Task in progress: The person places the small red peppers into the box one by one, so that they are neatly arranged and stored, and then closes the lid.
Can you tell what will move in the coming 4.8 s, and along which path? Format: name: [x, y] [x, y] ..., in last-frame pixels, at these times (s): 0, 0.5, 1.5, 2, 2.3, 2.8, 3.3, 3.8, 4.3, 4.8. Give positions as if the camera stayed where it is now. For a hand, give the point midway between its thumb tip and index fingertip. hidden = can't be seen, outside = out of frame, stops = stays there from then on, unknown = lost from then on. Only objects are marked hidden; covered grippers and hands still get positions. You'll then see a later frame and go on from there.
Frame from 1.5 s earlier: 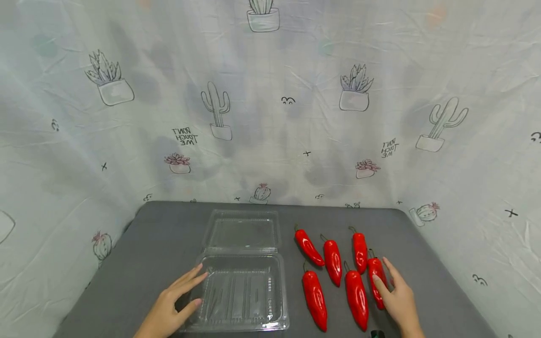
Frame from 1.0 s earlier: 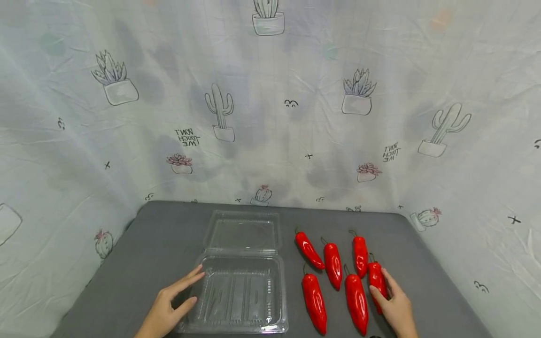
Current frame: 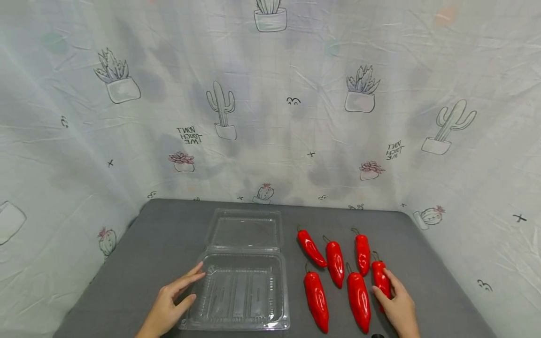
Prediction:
red pepper: [381, 282] [383, 282] [384, 278] [382, 278] [377, 278] [365, 278] [354, 277] [341, 276] [328, 272] [313, 272]
right hand: [379, 281] [382, 281] [382, 277] [378, 275] [371, 273] [360, 273] [346, 273] [333, 271] [319, 269] [306, 269]

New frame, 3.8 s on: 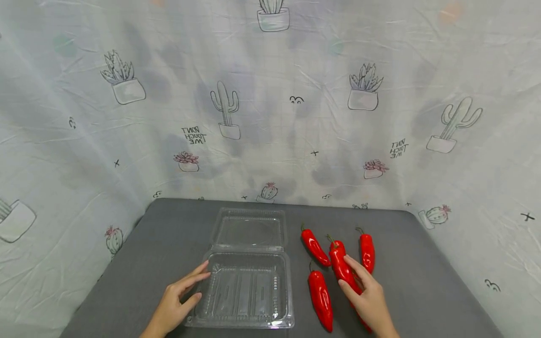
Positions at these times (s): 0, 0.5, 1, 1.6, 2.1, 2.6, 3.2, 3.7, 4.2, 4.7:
red pepper: [344, 273] [330, 269] [316, 269] [304, 267] [289, 267] [269, 272] [250, 285] [247, 296] [245, 304] [244, 307]
right hand: [337, 270] [322, 268] [309, 268] [297, 268] [282, 269] [260, 276] [242, 290] [237, 302] [234, 310] [234, 312]

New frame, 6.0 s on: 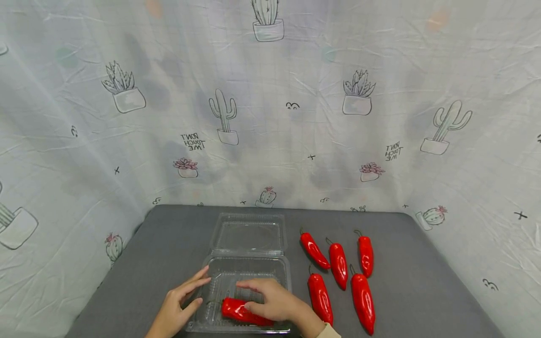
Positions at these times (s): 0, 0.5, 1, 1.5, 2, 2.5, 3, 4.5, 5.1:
red pepper: [365, 255] [365, 255] [365, 255] [365, 255] [365, 255] [365, 255] [365, 255] [372, 259] [376, 255]
right hand: [235, 299] [245, 281] [286, 261] [331, 250] [366, 250] [371, 250] [368, 253] [371, 256] [375, 252]

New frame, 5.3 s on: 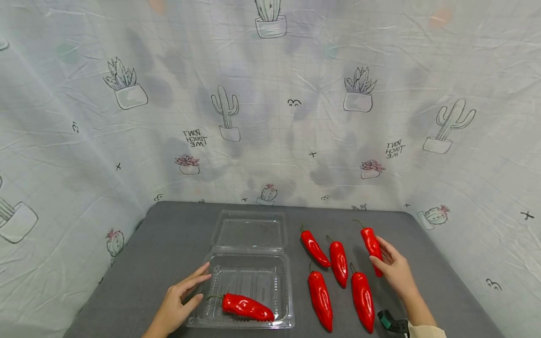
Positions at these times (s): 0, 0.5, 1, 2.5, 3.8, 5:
red pepper: [373, 249] [361, 249] [350, 251] [327, 255] [305, 251] [285, 256]
right hand: [371, 248] [359, 251] [348, 254] [325, 259] [304, 258] [281, 263]

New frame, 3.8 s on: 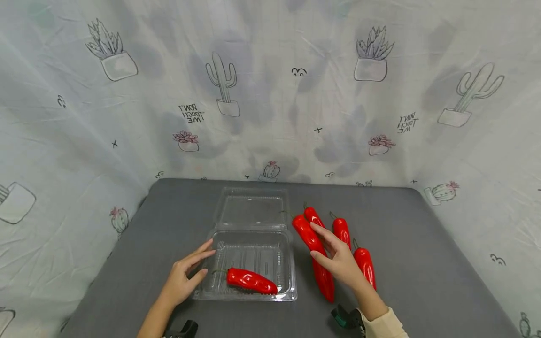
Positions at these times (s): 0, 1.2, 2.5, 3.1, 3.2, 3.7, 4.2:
red pepper: [309, 238] [288, 242] [266, 244] [263, 250] [261, 252] [256, 261] [255, 264]
right hand: [308, 241] [285, 246] [263, 250] [258, 254] [257, 256] [252, 263] [250, 267]

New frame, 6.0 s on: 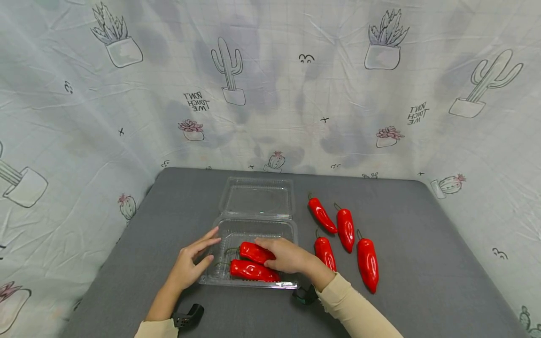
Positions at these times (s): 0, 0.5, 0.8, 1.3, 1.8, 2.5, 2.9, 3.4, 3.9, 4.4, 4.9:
right hand: [255, 255] [255, 244] [263, 240] [287, 232] [325, 236] [372, 248] [377, 253] [370, 258] stops

